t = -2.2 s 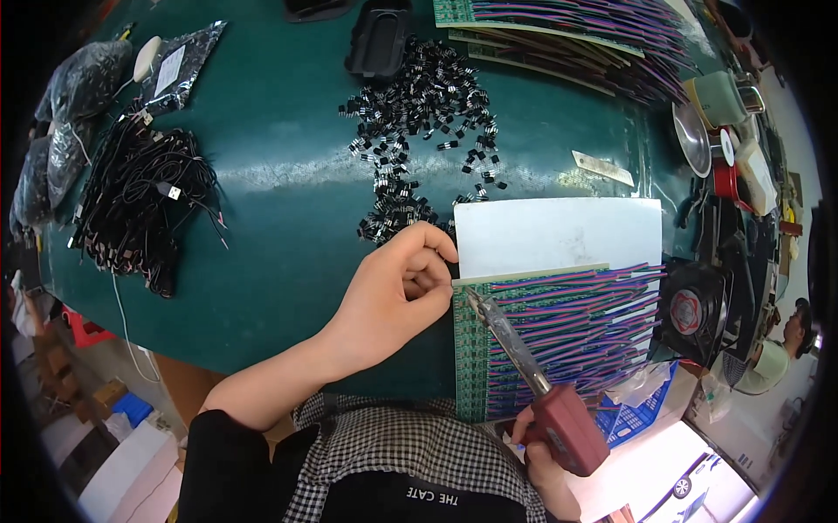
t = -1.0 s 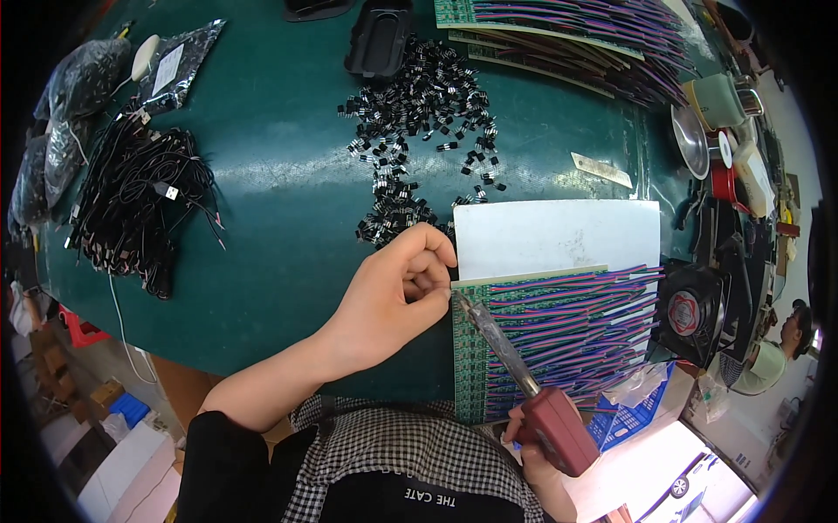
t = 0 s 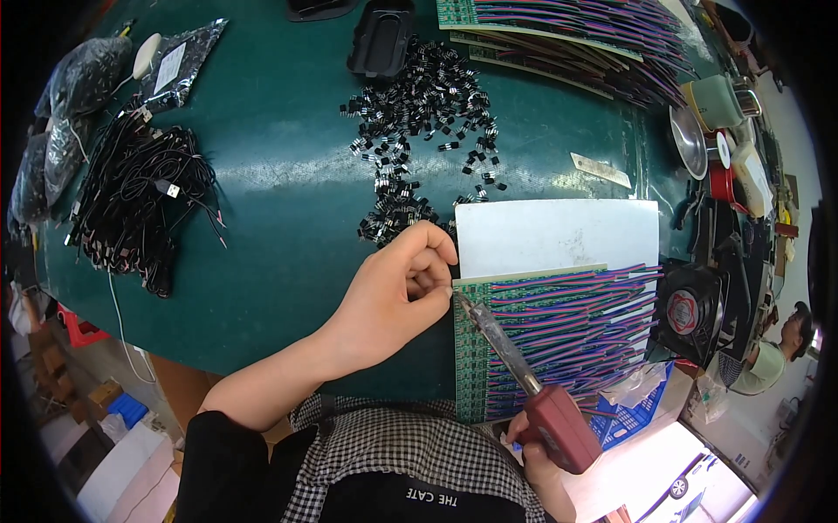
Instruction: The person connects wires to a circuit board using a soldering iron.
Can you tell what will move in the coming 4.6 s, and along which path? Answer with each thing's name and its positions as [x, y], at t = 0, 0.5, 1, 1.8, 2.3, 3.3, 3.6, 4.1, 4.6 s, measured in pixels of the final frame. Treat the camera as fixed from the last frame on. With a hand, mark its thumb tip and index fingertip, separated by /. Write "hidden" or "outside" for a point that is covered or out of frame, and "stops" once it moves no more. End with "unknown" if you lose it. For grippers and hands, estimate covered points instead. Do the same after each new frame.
red soldering gun: [550, 412] [573, 411] [546, 416] [601, 418] [552, 459] [562, 429] [566, 431] [571, 436] [544, 438]
small black component: hidden hidden hidden hidden hidden [392, 282] [416, 330] [448, 335] [452, 321]
right hand: [507, 452]/[538, 395] [536, 453]/[542, 398] [497, 445]/[535, 397] [576, 456]/[572, 407] [510, 453]/[521, 443] [520, 453]/[525, 411] [524, 459]/[530, 417] [515, 463]/[532, 434] [490, 455]/[516, 425]

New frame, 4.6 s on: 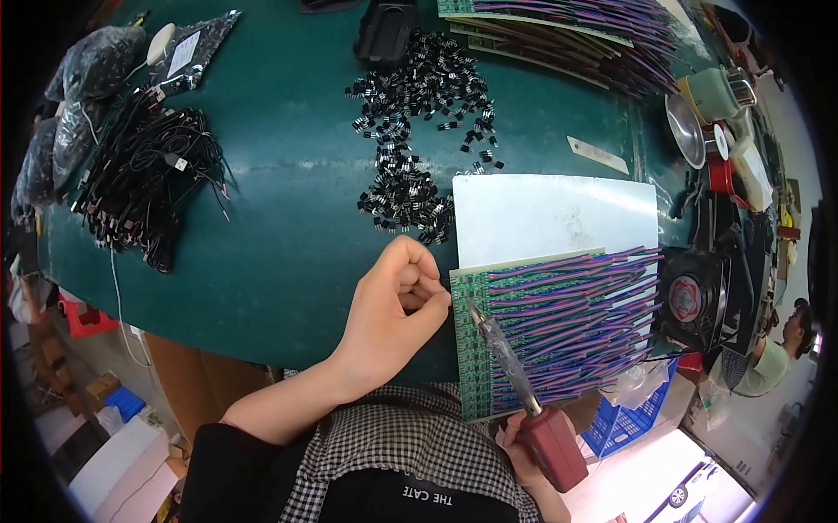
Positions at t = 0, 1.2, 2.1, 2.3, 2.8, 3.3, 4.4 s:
red soldering gun: [545, 431] [540, 423] [561, 425] [560, 420] [561, 418] [556, 419] [538, 422]
small black component: hidden hidden hidden hidden [394, 223] [439, 310] [451, 307]
left hand: [443, 296]/[430, 276] [446, 294]/[432, 283] [446, 294]/[430, 285] [446, 296]/[429, 283] [388, 232]/[388, 214] [429, 312]/[437, 304] [443, 308]/[431, 278]
right hand: [489, 448]/[516, 417] [486, 448]/[523, 404] [512, 450]/[523, 411] [522, 456]/[527, 407] [522, 453]/[529, 406] [511, 436]/[511, 420] [490, 448]/[525, 404]

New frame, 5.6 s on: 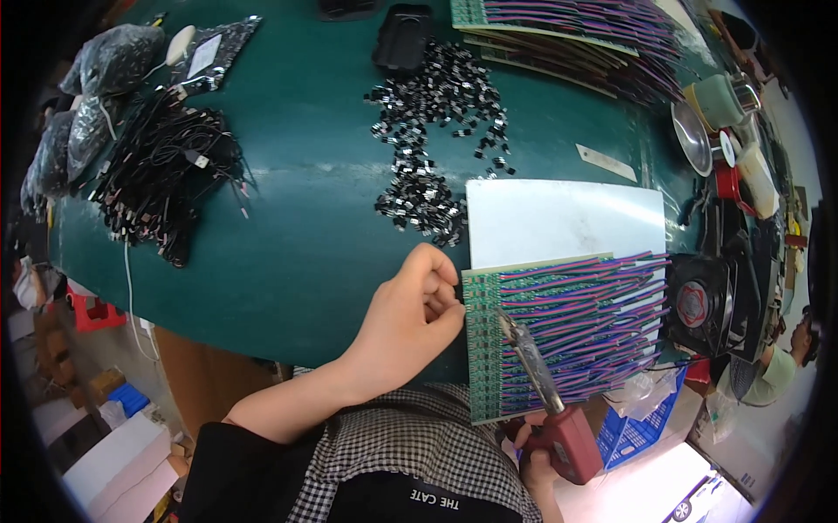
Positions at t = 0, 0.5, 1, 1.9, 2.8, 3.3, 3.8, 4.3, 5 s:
red soldering gun: [567, 426] [571, 421] [568, 423] [545, 427] [546, 431] [537, 431] [671, 492] [679, 474] [590, 444]
small black component: hidden [384, 208] [407, 275] [463, 320] [462, 319] [459, 318] hidden hidden hidden
left hand: [456, 308]/[446, 283] [369, 213]/[374, 196] [403, 270]/[400, 260] [454, 321]/[442, 293] [452, 319]/[443, 292] [452, 316]/[441, 292] [443, 307]/[434, 280] [406, 256]/[401, 233] [390, 251]/[400, 236]
right hand: [526, 458]/[533, 415] [535, 459]/[539, 409] [532, 457]/[540, 411] [504, 447]/[514, 427] [504, 452]/[509, 433] [499, 452]/[519, 422] [650, 485]/[664, 450] [658, 473]/[669, 442] [556, 474]/[556, 423]

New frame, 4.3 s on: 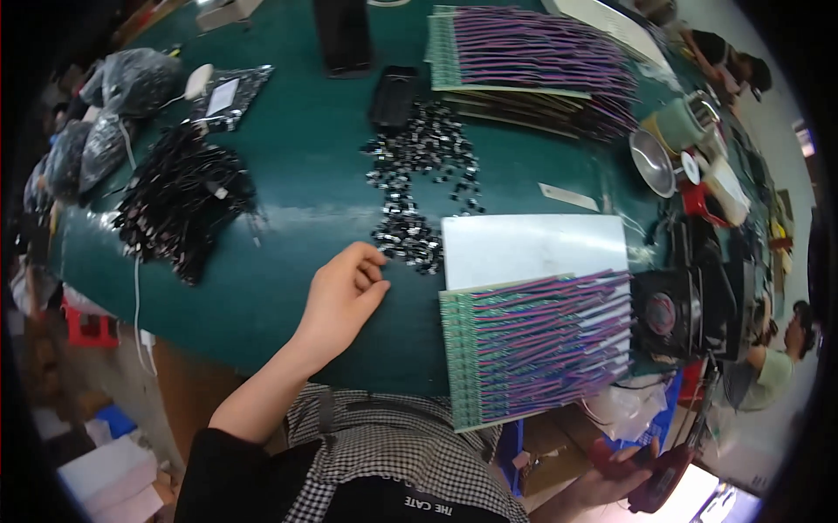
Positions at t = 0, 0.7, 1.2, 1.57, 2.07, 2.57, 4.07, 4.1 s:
red soldering gun: [670, 468] [571, 448] [561, 441] [551, 441] [530, 442] [525, 444] [544, 446] [544, 444]
small black component: hidden [384, 277] [434, 353] [437, 347] stops
left hand: [386, 285]/[381, 266] [373, 280]/[380, 267] [431, 355]/[432, 350] [431, 348]/[425, 338] stops
right hand: [647, 470]/[655, 441] [539, 477]/[536, 433] [536, 474]/[523, 425] [523, 475]/[512, 431] [495, 466]/[497, 439] [481, 470]/[503, 435] [501, 465]/[503, 445] [509, 467]/[507, 441]

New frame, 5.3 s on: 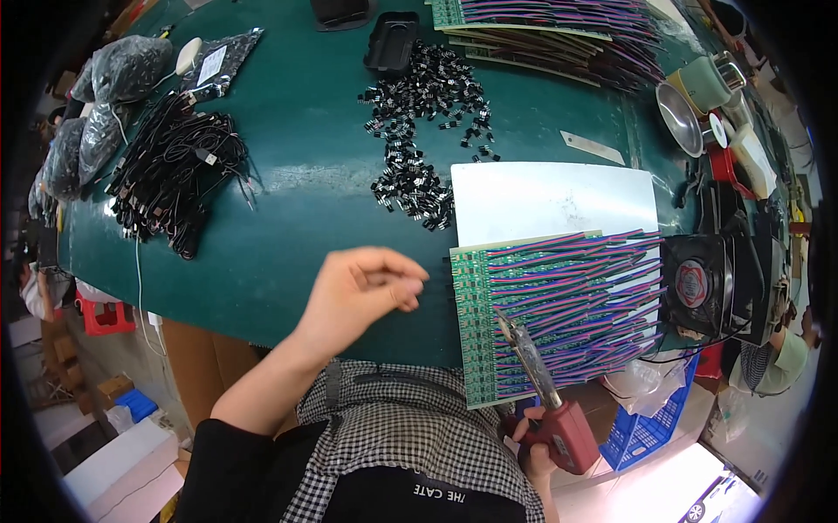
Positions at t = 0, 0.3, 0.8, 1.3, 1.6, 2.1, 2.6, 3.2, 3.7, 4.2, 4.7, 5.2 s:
red soldering gun: [564, 422] [564, 424] [558, 425] [548, 428] [545, 428] [541, 428] [545, 431] [558, 432] [571, 424] [567, 405] stops
small black component: [422, 284] [446, 329] [455, 331] [457, 324] [458, 324] [458, 324] [458, 323] [456, 326] hidden hidden hidden hidden
small black component: hidden hidden hidden hidden hidden hidden hidden hidden hidden [389, 200] [394, 247] [419, 299]
left hand: [414, 284]/[421, 274] [440, 329]/[449, 323] [446, 332]/[449, 322] [452, 322]/[437, 304] [452, 323]/[439, 303] [451, 325]/[439, 305] [453, 323]/[439, 306] [450, 326]/[436, 308] [375, 216]/[369, 192] [385, 207]/[378, 201] [390, 249]/[392, 243] [415, 301]/[418, 298]
right hand: [528, 457]/[535, 411] [532, 456]/[533, 410] [525, 456]/[528, 410] [510, 456]/[517, 415] [507, 451]/[514, 428] [496, 457]/[521, 414] [505, 456]/[516, 423] [515, 459]/[528, 416] [539, 446]/[540, 399] [554, 358]/[552, 305] [548, 380]/[549, 336] [538, 413]/[540, 378]

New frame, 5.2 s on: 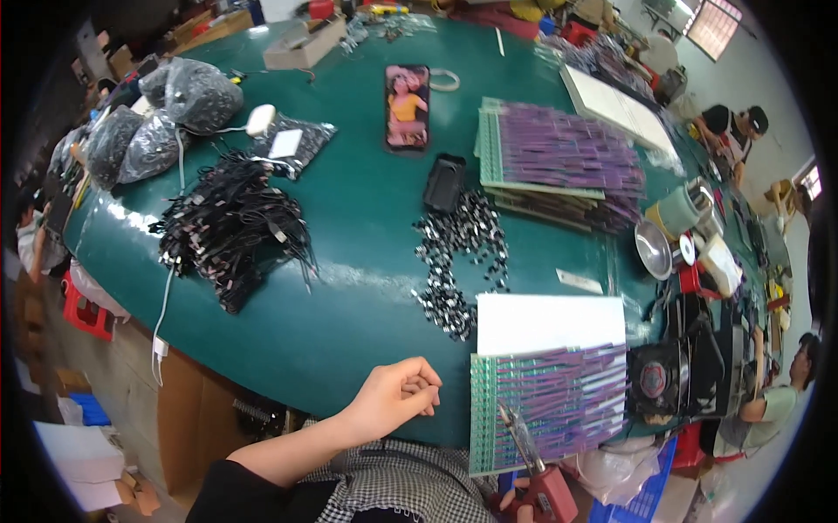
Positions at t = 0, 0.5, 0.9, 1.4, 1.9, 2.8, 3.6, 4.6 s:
red soldering gun: [547, 485] [547, 494] [541, 499] [531, 504] [528, 508] [530, 509] [557, 500] [554, 499]
small black component: [436, 388] [460, 412] [462, 424] [463, 420] [463, 420] [464, 420] hidden hidden
left hand: [434, 390]/[435, 388] [455, 410]/[458, 411] [458, 423]/[456, 408] [458, 419]/[450, 399] [459, 419]/[451, 400] [459, 419]/[450, 400] [453, 424]/[462, 405] [415, 398]/[425, 389]
right hand: [522, 489]/[522, 463] [518, 518]/[520, 486] [520, 522]/[515, 490] [496, 516]/[499, 503] outside/[500, 508] outside/[499, 504] outside/[522, 498] outside/[523, 494]

